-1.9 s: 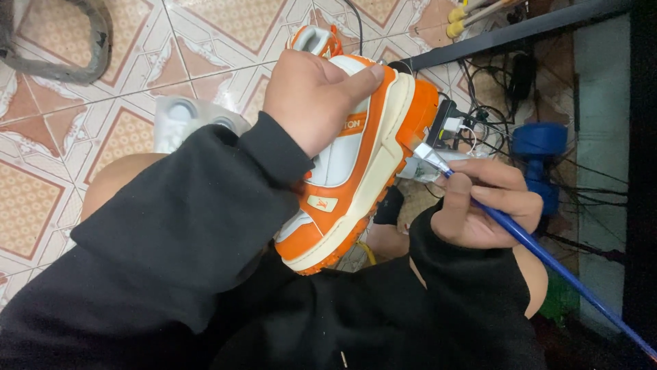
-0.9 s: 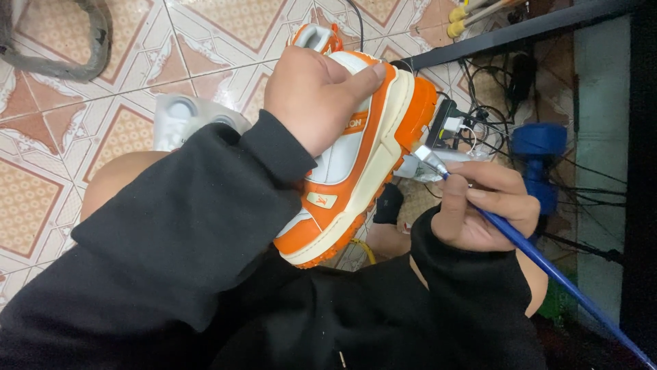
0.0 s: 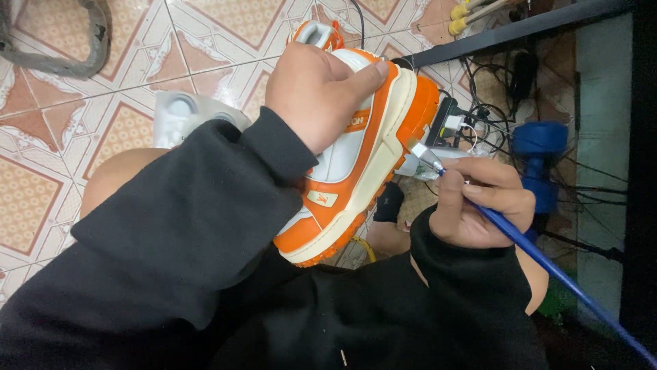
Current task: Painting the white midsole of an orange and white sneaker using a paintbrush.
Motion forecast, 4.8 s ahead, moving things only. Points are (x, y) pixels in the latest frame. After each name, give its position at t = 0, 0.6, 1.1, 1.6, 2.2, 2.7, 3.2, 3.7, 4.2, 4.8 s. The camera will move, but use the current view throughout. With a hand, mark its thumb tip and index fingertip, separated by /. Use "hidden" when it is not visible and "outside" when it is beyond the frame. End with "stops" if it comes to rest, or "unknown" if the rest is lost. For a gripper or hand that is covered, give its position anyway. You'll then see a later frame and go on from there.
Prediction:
orange and white sneaker: (355, 157) (350, 148) (346, 149) (347, 149) (344, 149) stops
blue-handled paintbrush: (527, 246) (526, 236) (528, 240) (525, 249) (526, 244) (526, 232) (528, 230) (528, 238) (531, 242) (545, 224)
left hand: (378, 67)/(345, 119) (375, 66)/(342, 117) (375, 68)/(342, 117) (375, 66)/(341, 116) (374, 64)/(342, 112) (375, 64)/(343, 105) (372, 64)/(341, 104) (370, 61)/(340, 106) (373, 62)/(340, 109) (370, 69)/(339, 115)
right hand: (451, 171)/(483, 189) (447, 167)/(480, 181) (438, 172)/(472, 184) (433, 177)/(464, 190) (437, 180)/(463, 191) (443, 179)/(477, 189) (453, 181)/(486, 192) (447, 183)/(482, 196) (451, 179)/(482, 191) (472, 157)/(502, 172)

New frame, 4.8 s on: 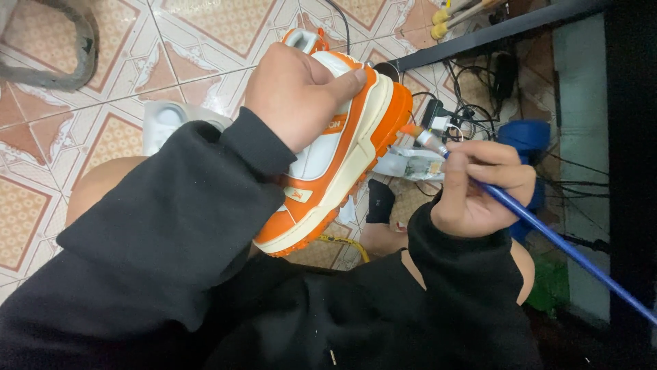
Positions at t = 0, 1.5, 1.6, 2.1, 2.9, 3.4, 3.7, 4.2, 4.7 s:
orange and white sneaker: (331, 153) (333, 150) (333, 149) (338, 148) (334, 148) (331, 148) (334, 148) (308, 51) (270, 71)
blue-handled paintbrush: (528, 217) (537, 210) (533, 212) (542, 197) (518, 250) (521, 240) (534, 227) (517, 237) outside
left hand: (355, 74)/(327, 119) (359, 97)/(326, 137) (358, 98)/(324, 136) (364, 101)/(326, 135) (365, 95)/(328, 135) (364, 89)/(329, 133) (366, 89)/(331, 134) (286, 123)/(298, 62) (278, 68)/(254, 53)
right hand: (457, 156)/(485, 169) (448, 151)/(480, 160) (440, 171)/(477, 175) (462, 146)/(490, 154) (411, 170)/(438, 182) (417, 173)/(444, 183) (436, 166)/(471, 173) (479, 146)/(480, 166) outside

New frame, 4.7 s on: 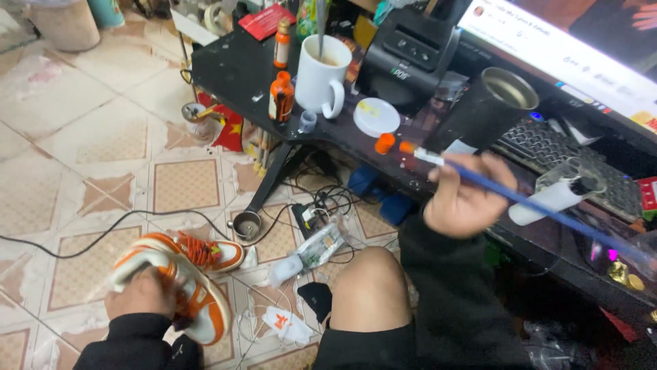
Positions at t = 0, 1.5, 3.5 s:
orange and white sneaker: (177, 286) (224, 279) (218, 263)
blue-handled paintbrush: (526, 201) (513, 115) (446, 156)
left hand: (180, 280)/(158, 285) (165, 274)/(172, 286) (174, 251)/(184, 256)
right hand: (447, 166)/(488, 156) (415, 122)/(444, 112) (473, 171)/(466, 165)

